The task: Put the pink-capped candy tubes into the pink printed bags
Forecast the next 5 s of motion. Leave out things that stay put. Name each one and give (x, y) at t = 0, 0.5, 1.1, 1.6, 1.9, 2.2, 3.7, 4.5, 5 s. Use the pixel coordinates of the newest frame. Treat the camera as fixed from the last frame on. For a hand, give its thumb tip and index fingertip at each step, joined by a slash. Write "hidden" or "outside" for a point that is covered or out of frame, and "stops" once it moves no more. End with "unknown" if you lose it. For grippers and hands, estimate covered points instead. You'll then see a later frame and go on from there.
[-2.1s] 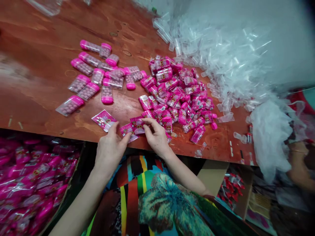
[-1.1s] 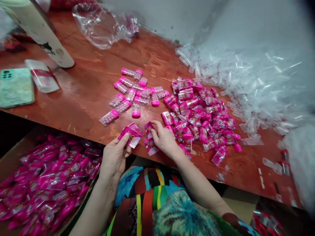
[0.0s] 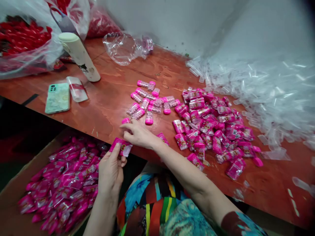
pink printed bag: (121, 146) (166, 147) (177, 150) (174, 151) (176, 150) (177, 149) (173, 149) stops
pink-capped candy tube: (125, 123) (185, 141) (186, 148) (191, 151) (188, 148) (188, 150) (184, 160) (187, 152) (193, 153)
left hand: (124, 142)/(120, 148) (169, 144)/(163, 149) (188, 154)/(179, 158) (182, 150)/(173, 158) (185, 152)/(175, 155) (186, 153)/(177, 157) (181, 146)/(176, 157) (181, 149)/(176, 158) (175, 148)/(169, 157)
right hand: (125, 133)/(121, 131) (184, 140)/(180, 133) (180, 152)/(181, 140) (191, 147)/(185, 146) (185, 149)/(183, 137) (180, 152)/(182, 139) (183, 160)/(178, 151) (179, 155)/(178, 158) (192, 154)/(188, 145)

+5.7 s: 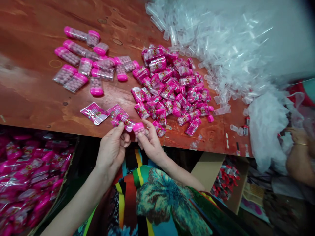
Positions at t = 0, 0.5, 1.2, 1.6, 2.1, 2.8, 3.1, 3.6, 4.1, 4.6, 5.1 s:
pink printed bag: (124, 122) (125, 122) (124, 120) (127, 124) (163, 107) hidden hidden hidden hidden hidden hidden
pink-capped candy tube: (140, 130) (137, 131) (133, 129) (130, 126) (164, 107) hidden hidden hidden hidden hidden hidden
pink printed bag: hidden hidden hidden hidden hidden (119, 124) (123, 123) (113, 126) (111, 114) (83, 105) (69, 109)
pink-capped candy tube: (96, 87) (96, 87) (96, 87) (96, 87) (96, 87) (96, 87) (96, 87) (96, 87) (96, 87) (96, 87) (100, 92)
left hand: (128, 120)/(126, 131) (137, 125)/(133, 133) (137, 124)/(133, 134) (134, 122)/(131, 136) (122, 120)/(124, 123) (123, 129)/(120, 131) (130, 129)/(123, 138) (120, 129)/(114, 139) (117, 116)/(114, 132) (88, 105)/(85, 119) (68, 105)/(58, 115)
right hand: (136, 134)/(139, 121) (132, 138)/(134, 122) (131, 132)/(134, 120) (135, 129)/(133, 121) (159, 118)/(164, 104) (128, 126)/(128, 127) (128, 127)/(129, 123) (134, 125)/(136, 115) (121, 121)/(113, 116) (98, 103)/(88, 98) (102, 90)/(97, 89)

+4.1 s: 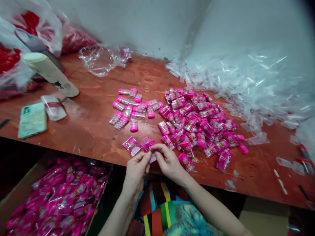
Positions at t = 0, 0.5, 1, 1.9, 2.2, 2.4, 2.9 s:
pink printed bag: (149, 147) (130, 140) (121, 144) (143, 142) (141, 141) (143, 143) (145, 144)
pink-capped candy tube: (134, 125) (134, 125) (137, 127) (152, 147) (153, 151) (155, 149) (157, 151)
left hand: (155, 150)/(150, 163) (136, 141)/(131, 152) (121, 140)/(115, 149) (144, 140)/(143, 150) (149, 142)/(146, 153) (153, 144)/(152, 153) (155, 146)/(152, 156)
right hand: (155, 153)/(149, 148) (138, 138)/(131, 134) (139, 126)/(135, 125) (152, 146)/(155, 146) (150, 150)/(153, 149) (151, 152)/(154, 146) (156, 157)/(156, 145)

